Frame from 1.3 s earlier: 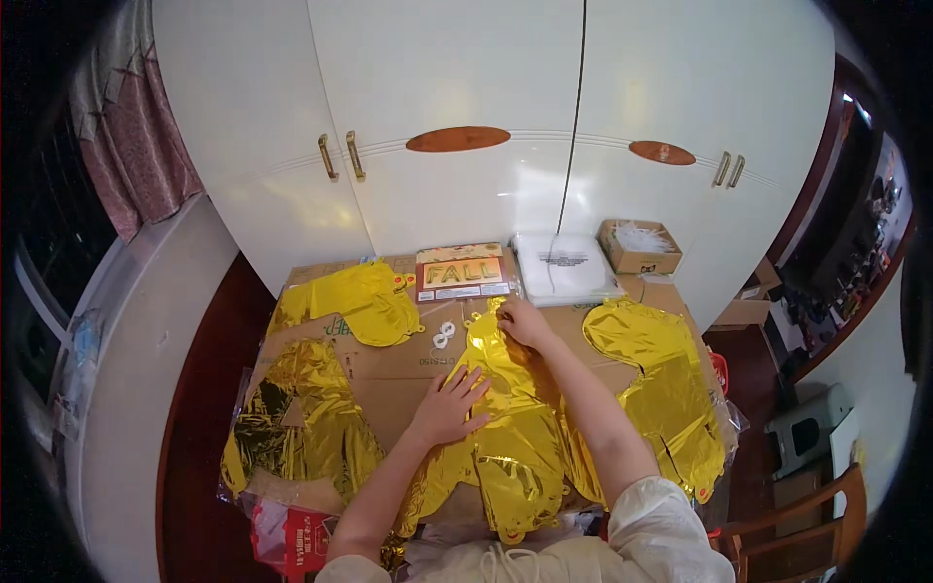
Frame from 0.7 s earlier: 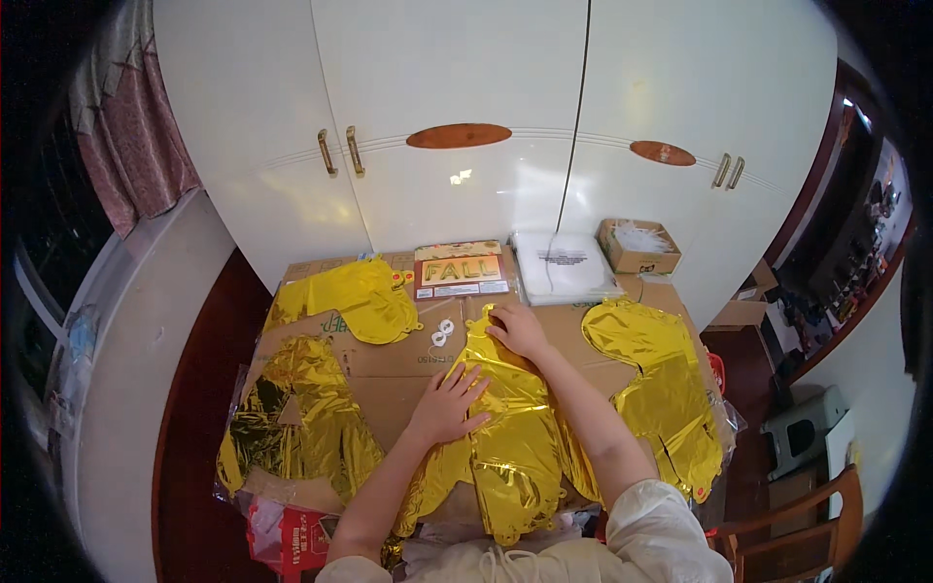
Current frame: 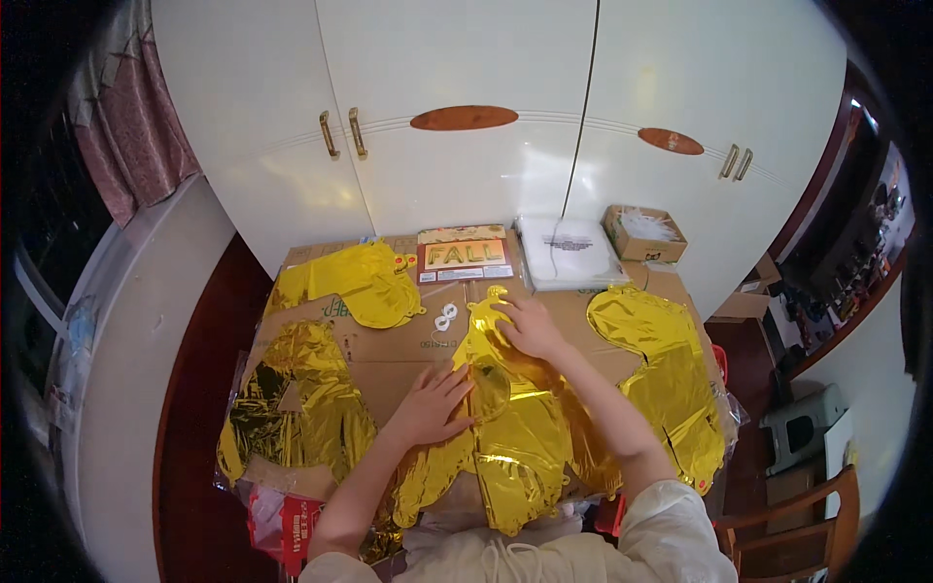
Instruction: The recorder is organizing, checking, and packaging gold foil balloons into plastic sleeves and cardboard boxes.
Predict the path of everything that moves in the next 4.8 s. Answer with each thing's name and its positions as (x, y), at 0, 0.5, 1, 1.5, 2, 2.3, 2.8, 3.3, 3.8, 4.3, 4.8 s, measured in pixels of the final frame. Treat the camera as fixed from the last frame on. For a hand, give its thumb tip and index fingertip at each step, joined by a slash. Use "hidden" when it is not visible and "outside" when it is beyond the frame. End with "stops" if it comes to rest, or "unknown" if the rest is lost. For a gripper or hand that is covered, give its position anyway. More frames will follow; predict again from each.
left hand: (472, 417)/(472, 377) (468, 423)/(466, 383) (460, 429)/(449, 391) (468, 418)/(459, 396) (471, 423)/(469, 416) (457, 413)/(442, 412) (480, 428)/(476, 408) (478, 418)/(483, 393) (482, 425)/(482, 383) (479, 418)/(492, 393) unknown
right hand: (500, 322)/(497, 305) (521, 389)/(518, 357) (537, 418)/(539, 381) (538, 416)/(543, 379) (530, 420)/(538, 382) (529, 421)/(538, 381) (525, 432)/(523, 395) (520, 435)/(515, 401) (520, 437)/(514, 402) (591, 429)/(608, 404) (614, 455)/(632, 435)

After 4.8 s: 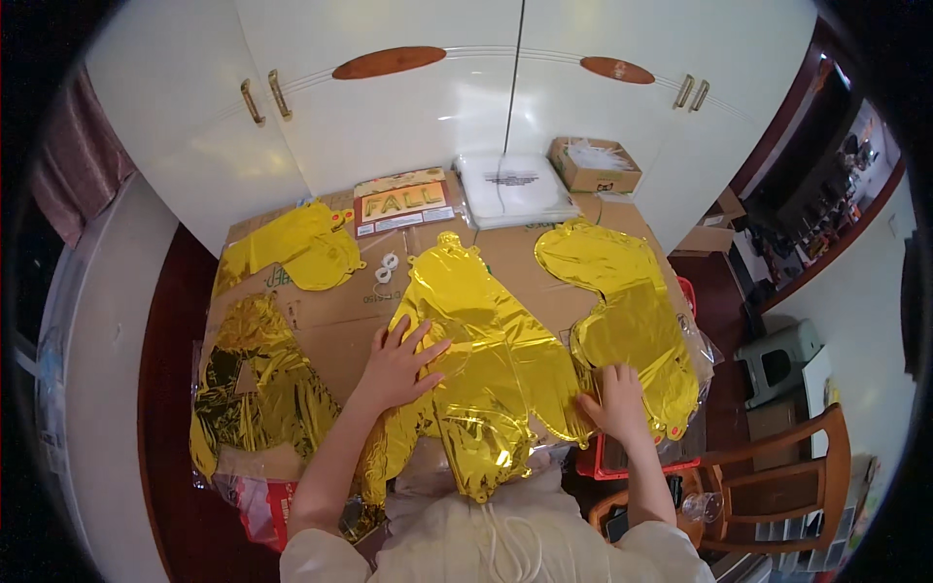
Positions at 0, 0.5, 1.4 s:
right hand: (581, 397)/(597, 374) (471, 365)/(464, 351) (533, 370)/(531, 337)

